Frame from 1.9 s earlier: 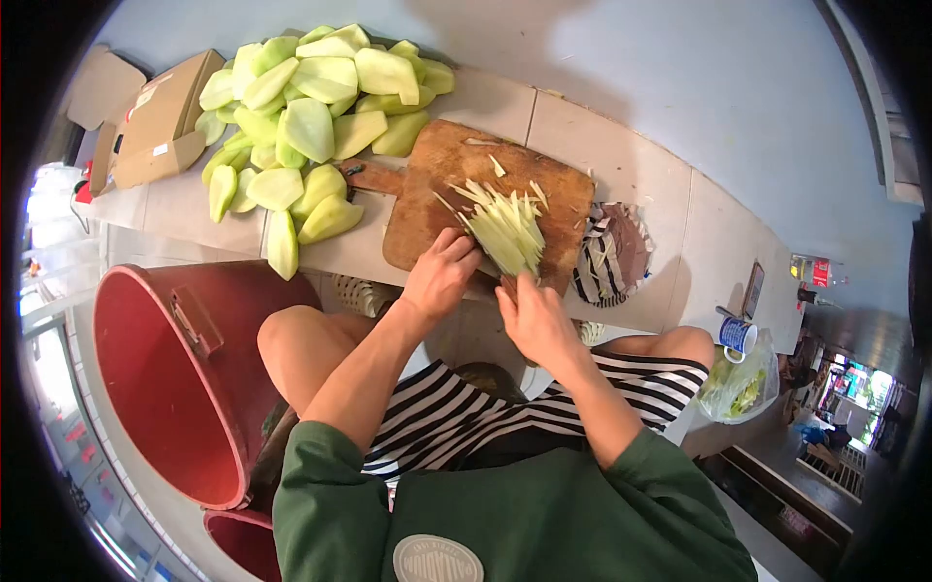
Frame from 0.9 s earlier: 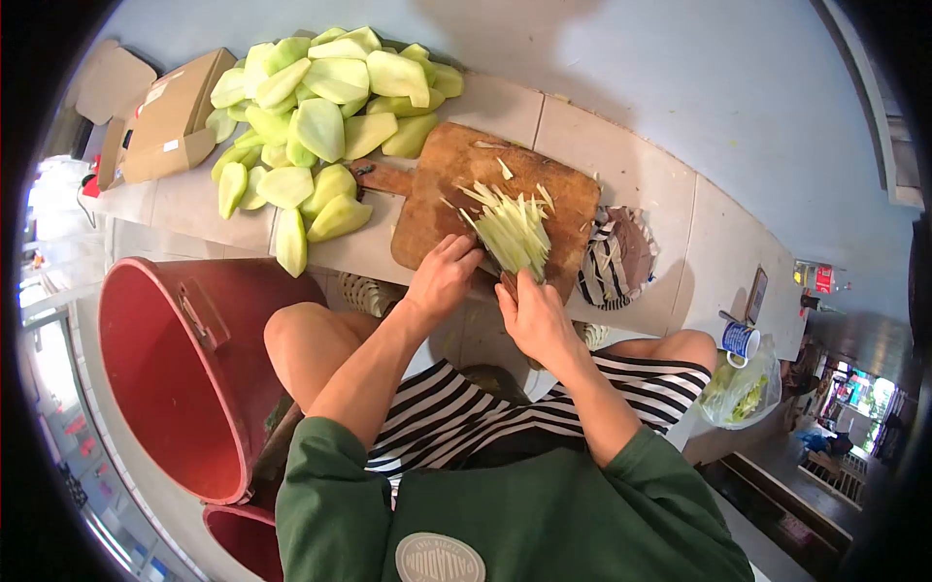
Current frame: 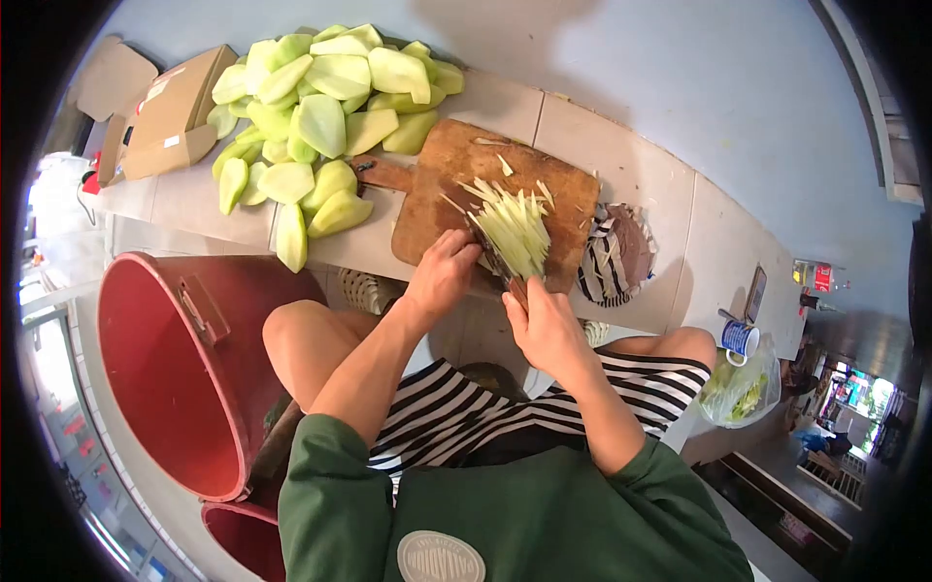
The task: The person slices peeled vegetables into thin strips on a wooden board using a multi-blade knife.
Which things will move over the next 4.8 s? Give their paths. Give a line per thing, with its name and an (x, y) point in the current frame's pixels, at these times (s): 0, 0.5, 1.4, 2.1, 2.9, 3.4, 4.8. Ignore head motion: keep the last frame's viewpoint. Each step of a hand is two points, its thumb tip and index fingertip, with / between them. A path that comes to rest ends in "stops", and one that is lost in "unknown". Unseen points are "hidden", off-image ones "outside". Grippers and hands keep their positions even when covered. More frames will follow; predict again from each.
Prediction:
steel cleaver with wooden handle: (494, 258) (494, 258) (500, 265) (492, 257) (565, 263) (592, 290) (498, 234)
bunch of thin vegetable strips: (513, 227) (513, 227) (513, 227) (513, 227) (521, 219) (519, 240) (478, 183)
left hand: (471, 259)/(478, 252) (473, 258)/(478, 250) (476, 261)/(482, 248) (474, 259)/(479, 251) (503, 294)/(551, 271) (495, 255)/(542, 206) (502, 223)/(447, 178)
right hand: (504, 295)/(522, 296) (504, 297)/(524, 301) (513, 303)/(533, 305) (502, 290)/(521, 291) (566, 308)/(573, 284) (603, 327)/(608, 307) (524, 231)/(516, 257)

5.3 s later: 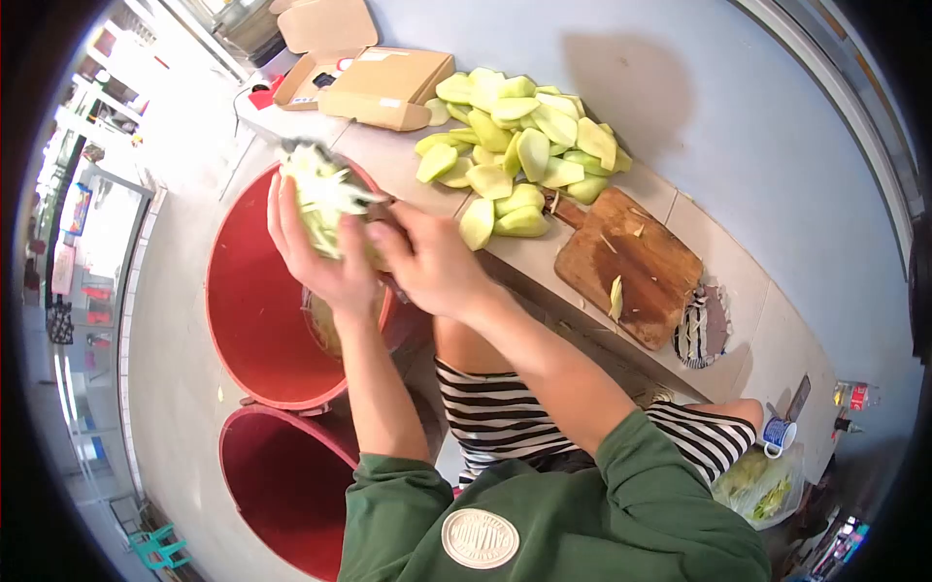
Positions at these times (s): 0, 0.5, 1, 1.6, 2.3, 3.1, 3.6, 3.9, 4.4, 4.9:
steel cleaver with wooden handle: (357, 196) (435, 123) (691, 304) (632, 287) (355, 241) (695, 284) (702, 278) (718, 277) (676, 290) (663, 287)
small clump of vegetable slivers: (616, 297) (616, 297) (616, 297) (626, 290) (301, 268) hidden hidden hidden hidden hidden
left hand: (348, 210)/(291, 181) (260, 267)/(264, 251) (588, 309)/(588, 272) (616, 298)/(619, 272) (261, 300)/(251, 291) (565, 271)/(558, 258) (585, 449)/(586, 436) (586, 437)/(586, 423) (614, 368)/(614, 361) (535, 234)/(536, 201)
right hand: (378, 224)/(389, 227) (489, 140)/(464, 166) (709, 310)/(694, 321) (649, 297)/(638, 314) (409, 288)/(417, 283) (690, 308)/(688, 309) (703, 307)/(696, 313) (720, 303)/(712, 311) (674, 323)/(676, 329) (660, 319)/(666, 320)

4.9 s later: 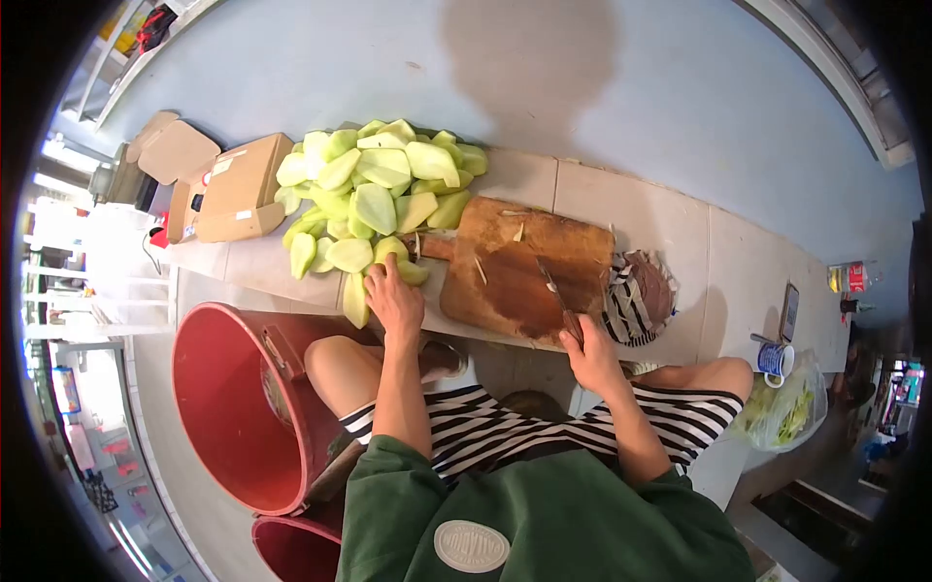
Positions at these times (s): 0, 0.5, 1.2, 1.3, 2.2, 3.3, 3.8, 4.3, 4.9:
steel cleaver with wooden handle: (556, 294) (566, 290) (566, 291) (567, 291) (553, 316) (557, 306) (544, 294) (556, 305) (544, 294)
peeled green vegetable wedge: (408, 271) (414, 219) (422, 227) stops
peeled pale green vegetable piece: (349, 255) (349, 255) (351, 251) (349, 248) (524, 292) stops
left hand: (409, 289)/(395, 257) (427, 236)/(411, 222) (357, 268)/(340, 234) (363, 261)/(339, 238) (520, 299)/(508, 281) (535, 309)/(523, 279) (533, 304)/(524, 279) (540, 315)/(524, 279) (533, 303)/(523, 280)
right hand: (563, 333)/(573, 328) (575, 325)/(584, 325) (575, 326)/(587, 327) (575, 326)/(586, 328) (560, 344)/(571, 336) (572, 355)/(588, 349) (561, 337)/(576, 333) (573, 351)/(589, 347) (560, 333)/(576, 332)

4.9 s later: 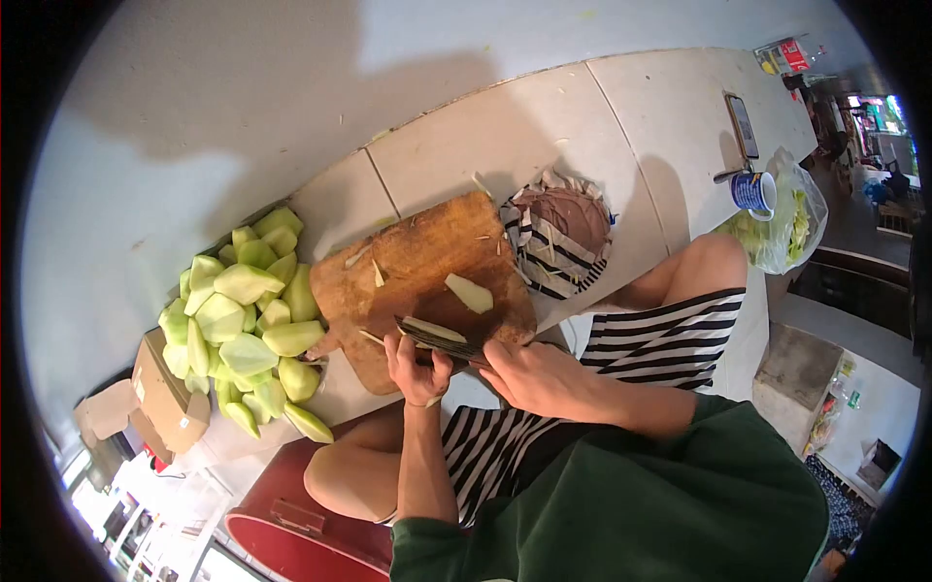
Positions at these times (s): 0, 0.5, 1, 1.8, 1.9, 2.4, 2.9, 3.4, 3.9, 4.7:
steel cleaver with wooden handle: (441, 342) (450, 354) (437, 346) (428, 338) (430, 337) (439, 347) (436, 364) (443, 381) (434, 370) (417, 353)
right hand: (486, 374)/(503, 359) (506, 393)/(525, 377) (486, 379)/(503, 364) (473, 367)/(490, 355) (472, 365)/(489, 353) (487, 372)/(501, 357) (484, 385)/(501, 369) (490, 404)/(506, 384) (481, 390)/(493, 371) (456, 372)/(476, 356)

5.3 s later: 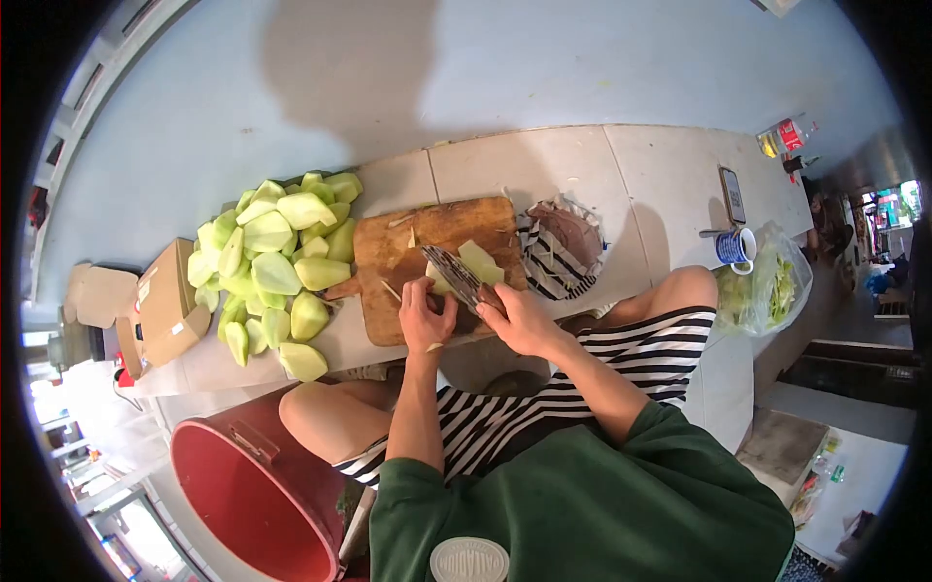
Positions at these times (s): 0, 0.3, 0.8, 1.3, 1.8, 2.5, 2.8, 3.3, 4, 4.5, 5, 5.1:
steel cleaver with wooden handle: (456, 276) (460, 283) (550, 276) (559, 273) (566, 232) (551, 234) (551, 234) (548, 230) (518, 289) (475, 277) stops
peeled pale green vegetable piece: (441, 282) (442, 283) (460, 281) (461, 278) (462, 279) (461, 271) (464, 277) (472, 283) (458, 292) stops
left hand: (449, 294)/(432, 281) (452, 294)/(433, 280) (448, 294)/(428, 273) (434, 295)/(419, 272) (449, 295)/(431, 272) (469, 293)/(449, 263) (486, 286)/(458, 245) (489, 290)/(479, 269) (453, 312)/(449, 288) (459, 320)/(462, 297) (473, 313)/(468, 299) (469, 314)/(467, 299)
right hand: (478, 306)/(496, 306) (480, 309)/(495, 308) (558, 296)/(562, 297) (567, 300)/(568, 301) (554, 269)/(565, 249) (483, 278)/(480, 252) (485, 273)/(472, 245) (535, 270)/(538, 247) (526, 312)/(533, 287) (507, 315)/(515, 300) (515, 314)/(518, 300) (518, 315)/(522, 302)

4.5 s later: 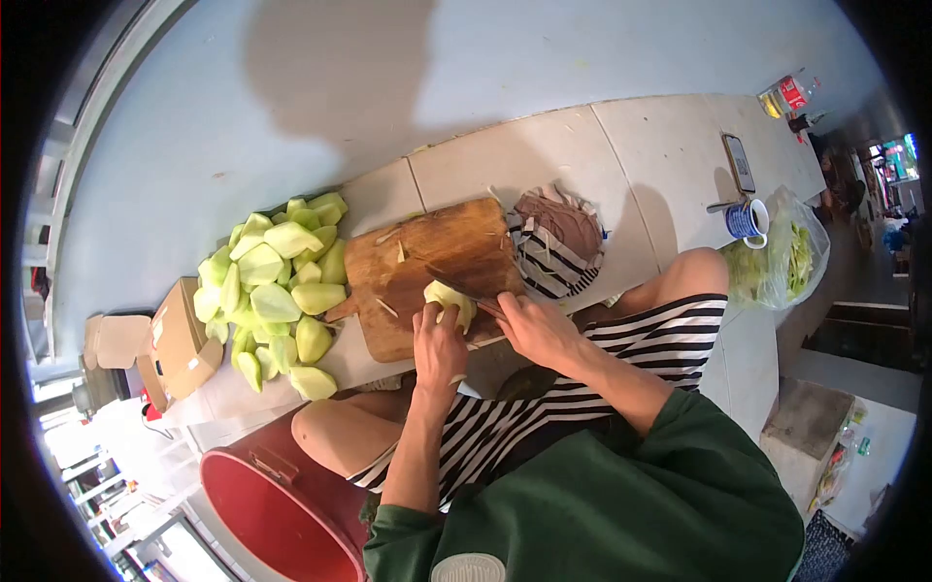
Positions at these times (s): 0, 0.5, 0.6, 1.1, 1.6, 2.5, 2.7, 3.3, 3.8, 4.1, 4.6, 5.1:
steel cleaver with wooden handle: (463, 290) (463, 291) (463, 288) (457, 296) (449, 294) (445, 298) (450, 304) (456, 308) (453, 307) (453, 308) (455, 317) (458, 317)
right hand: (501, 323)/(509, 307) (511, 321)/(513, 307) (513, 322)/(516, 309) (511, 330)/(514, 316) (503, 333)/(506, 314) (499, 334)/(501, 317) (503, 336)/(504, 317) (507, 339)/(505, 317) (505, 335)/(505, 318) (509, 341)/(508, 323) (506, 347)/(508, 330) (506, 352)/(509, 333)

